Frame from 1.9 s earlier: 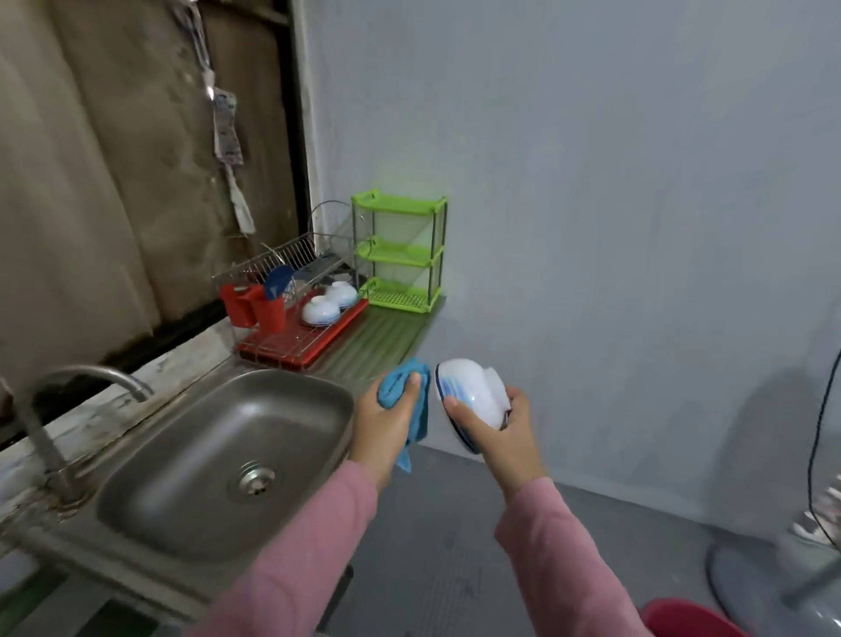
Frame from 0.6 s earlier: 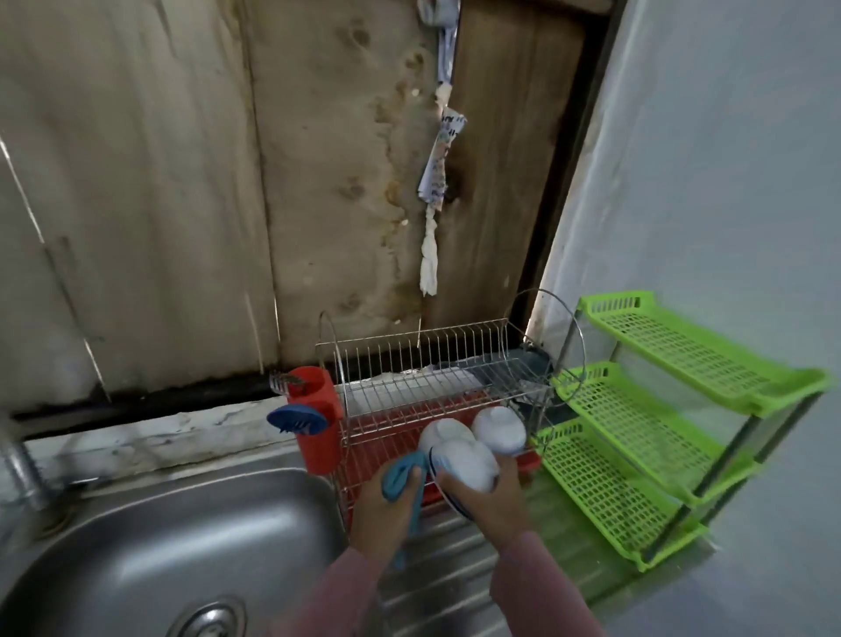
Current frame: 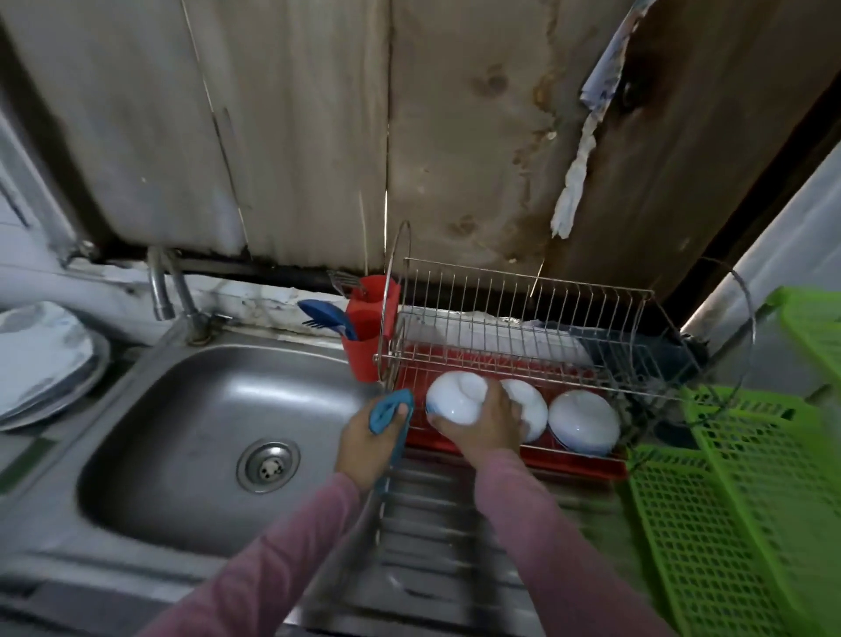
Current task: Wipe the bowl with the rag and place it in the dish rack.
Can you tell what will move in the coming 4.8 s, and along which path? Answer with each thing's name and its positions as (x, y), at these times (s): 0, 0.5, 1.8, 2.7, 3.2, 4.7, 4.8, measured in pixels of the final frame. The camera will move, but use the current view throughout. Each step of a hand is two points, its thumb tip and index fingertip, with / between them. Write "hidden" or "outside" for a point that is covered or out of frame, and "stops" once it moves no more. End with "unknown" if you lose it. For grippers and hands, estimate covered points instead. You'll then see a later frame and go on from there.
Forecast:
blue rag: (393, 418) (370, 419) outside outside outside outside outside
small white bowl with blue stripes: (459, 399) (437, 393) hidden hidden hidden hidden hidden
left hand: (406, 406)/(406, 399) (379, 407)/(380, 399) outside outside outside outside outside
right hand: (430, 413)/(481, 380) (410, 410)/(458, 375) outside outside outside outside outside

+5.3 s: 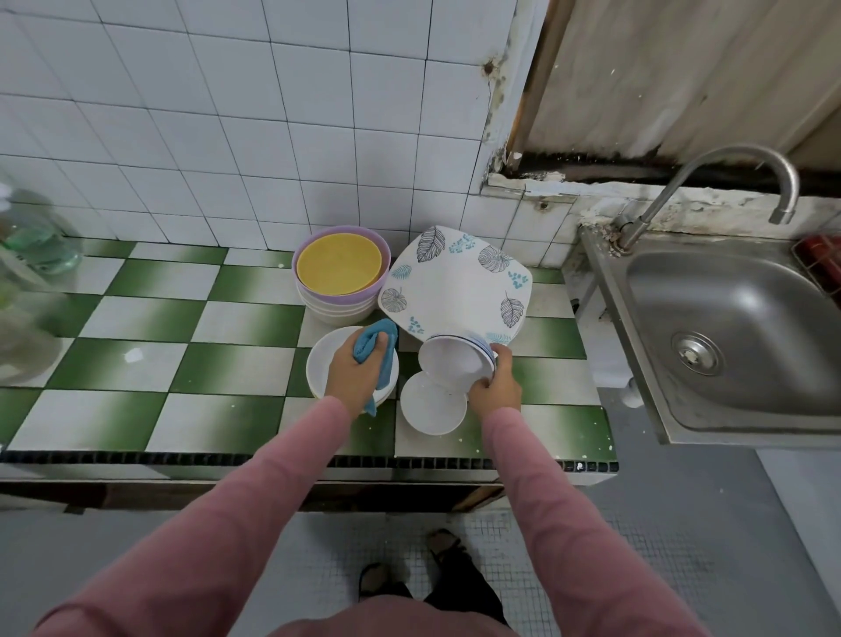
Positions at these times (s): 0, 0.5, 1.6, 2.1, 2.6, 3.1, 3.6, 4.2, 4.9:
blue rag: (377, 345) (375, 344) (397, 221) (472, 203) (496, 185) (481, 124) (497, 180) (464, 171) (494, 246)
small white bowl with blue stripes: (456, 361) (452, 363) (444, 270) (470, 176) (481, 159) (491, 170) (482, 171) (496, 169) (477, 190)
left hand: (383, 331)/(380, 328) (381, 327)/(380, 328) (408, 213)/(400, 202) (494, 201)/(488, 223) (519, 160)/(519, 187) (492, 132)/(475, 80) (524, 226)/(496, 153) (472, 188)/(476, 172) (484, 250)/(493, 226)
right hand: (491, 385)/(489, 348) (477, 384)/(479, 358) (445, 280)/(447, 279) (517, 153)/(453, 174) (525, 135)/(467, 152) (526, 139)/(467, 149) (526, 141)/(467, 163) (540, 131)/(476, 155) (519, 160)/(467, 189)

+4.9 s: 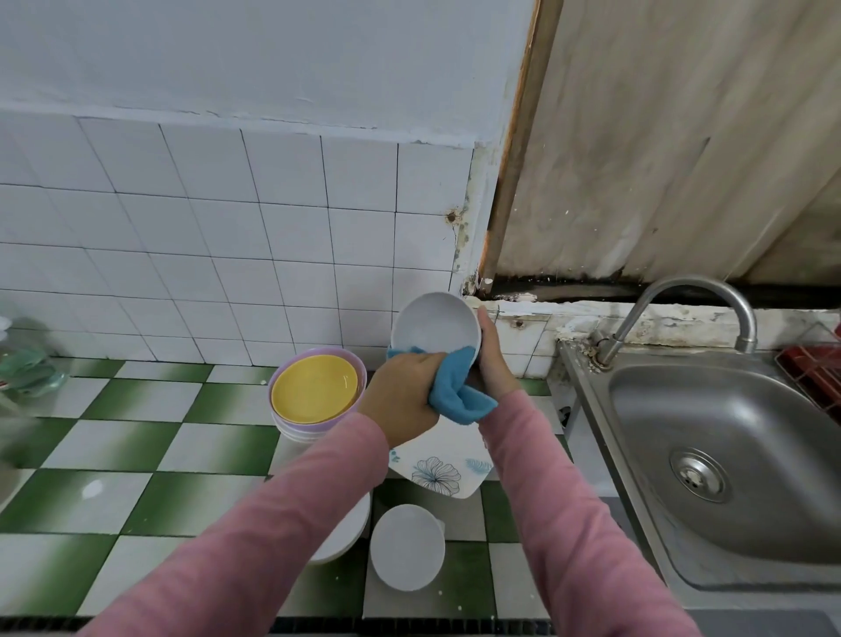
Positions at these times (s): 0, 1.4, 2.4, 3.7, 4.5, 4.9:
blue rag: (456, 386) (417, 311) (398, 319) (402, 328) (424, 343) (397, 388)
small white bowl with blue stripes: (436, 332) (438, 349) (436, 313) (437, 348) (433, 377) (439, 357)
left hand: (445, 391)/(454, 366) (406, 294)/(415, 282) (382, 302)/(390, 286) (403, 297)/(425, 298) (419, 318)/(429, 299) (394, 322)/(421, 342)
right hand: (474, 305)/(428, 330) (439, 322)/(422, 323) (478, 302)/(451, 292) (472, 317)/(453, 317) (436, 331)/(425, 341) (478, 341)/(463, 337)

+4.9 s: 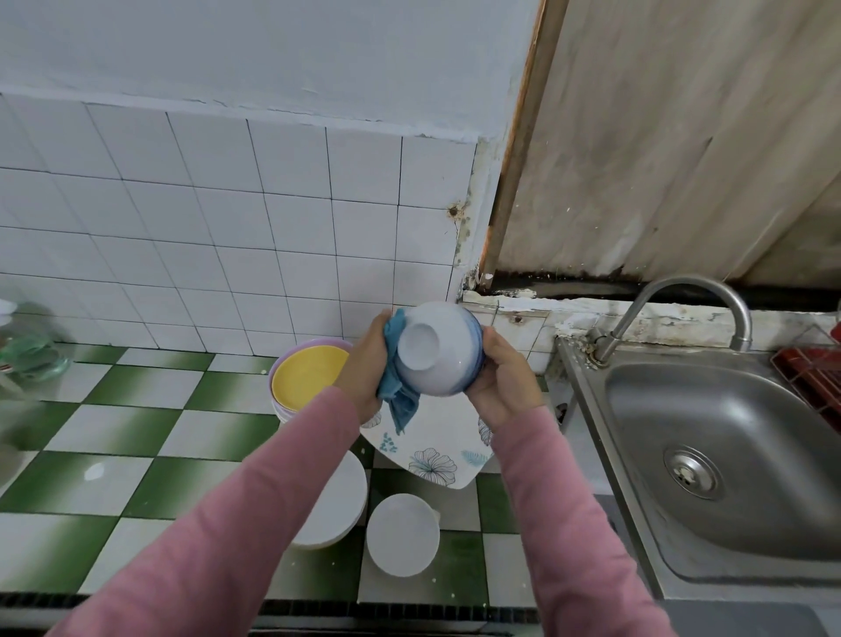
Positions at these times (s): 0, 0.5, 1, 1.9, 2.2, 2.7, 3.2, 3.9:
blue rag: (396, 377) (409, 370) (430, 327) (467, 417) (490, 410) (728, 549) outside outside
small white bowl with blue stripes: (438, 348) (446, 355) (449, 367) (470, 374) (532, 431) outside outside outside
left hand: (395, 313)/(421, 333) (389, 297)/(403, 326) (441, 353)/(414, 301) (471, 439)/(472, 412) (499, 426)/(500, 403) (757, 584)/(749, 551) outside outside
right hand: (476, 333)/(462, 328) (424, 346)/(458, 323) (469, 345)/(408, 352) (513, 353)/(453, 364) (573, 413)/(515, 405) outside/(822, 611) outside outside

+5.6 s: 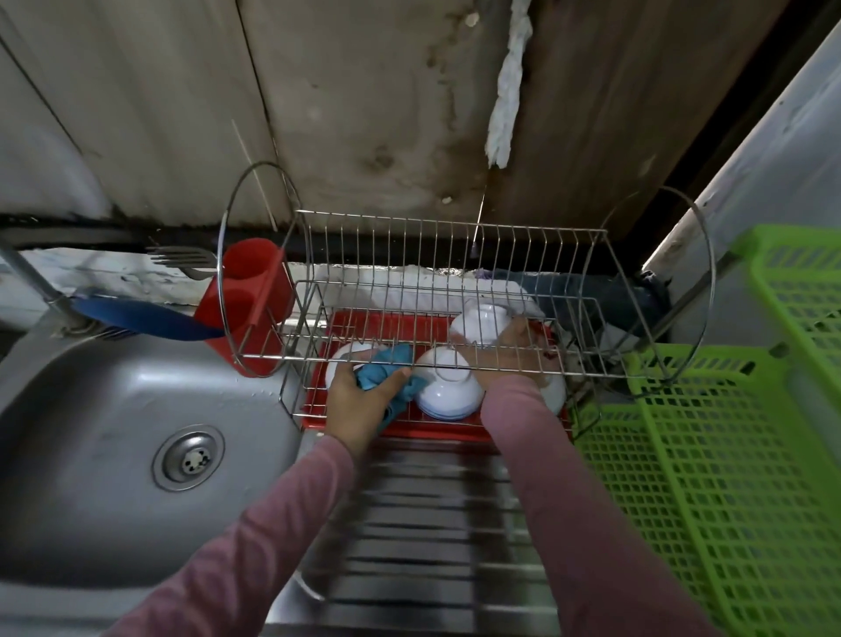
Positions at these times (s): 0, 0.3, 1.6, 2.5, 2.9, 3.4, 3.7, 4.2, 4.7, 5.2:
blue rag: (392, 377) (394, 377) outside outside outside outside outside outside outside outside
small white bowl with blue stripes: hidden (482, 334) hidden hidden hidden hidden hidden hidden (263, 367) (263, 367)
left hand: (407, 369)/(382, 361) (409, 369)/(385, 360) outside outside outside outside outside outside outside outside

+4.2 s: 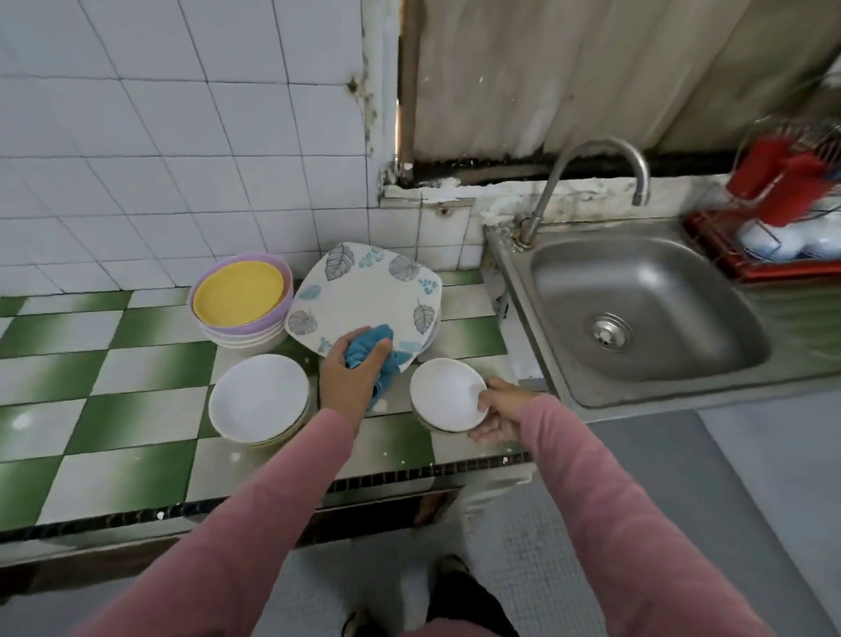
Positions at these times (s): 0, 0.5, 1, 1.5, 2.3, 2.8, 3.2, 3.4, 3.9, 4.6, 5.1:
blue rag: (374, 355) (551, 277) (615, 237) (586, 232) (390, 240) (343, 291) (351, 251) (326, 208) (365, 244) (332, 237) (390, 284)
small white bowl with blue stripes: (448, 394) (618, 305) (653, 268) (638, 264) (432, 281) (327, 277) (346, 243) (365, 235) (355, 239) (384, 272) (379, 279)
left hand: (386, 341)/(370, 330) (571, 262)/(552, 257) (629, 225)/(612, 223) (604, 220)/(581, 219) (400, 225)/(377, 221) (360, 309)/(342, 277) (351, 239)/(353, 255) (313, 201)/(319, 206) (394, 266)/(381, 256) (351, 237)/(339, 237) (393, 301)/(392, 303)
right hand: (481, 411)/(469, 391) (636, 326)/(629, 321) (643, 290)/(673, 264) (617, 293)/(651, 264) (447, 258)/(413, 283) (365, 253)/(316, 281) (381, 216)/(335, 241) (392, 202)/(349, 227) (385, 221)/(344, 241) (410, 253)/(369, 261) (408, 262)/(365, 276)

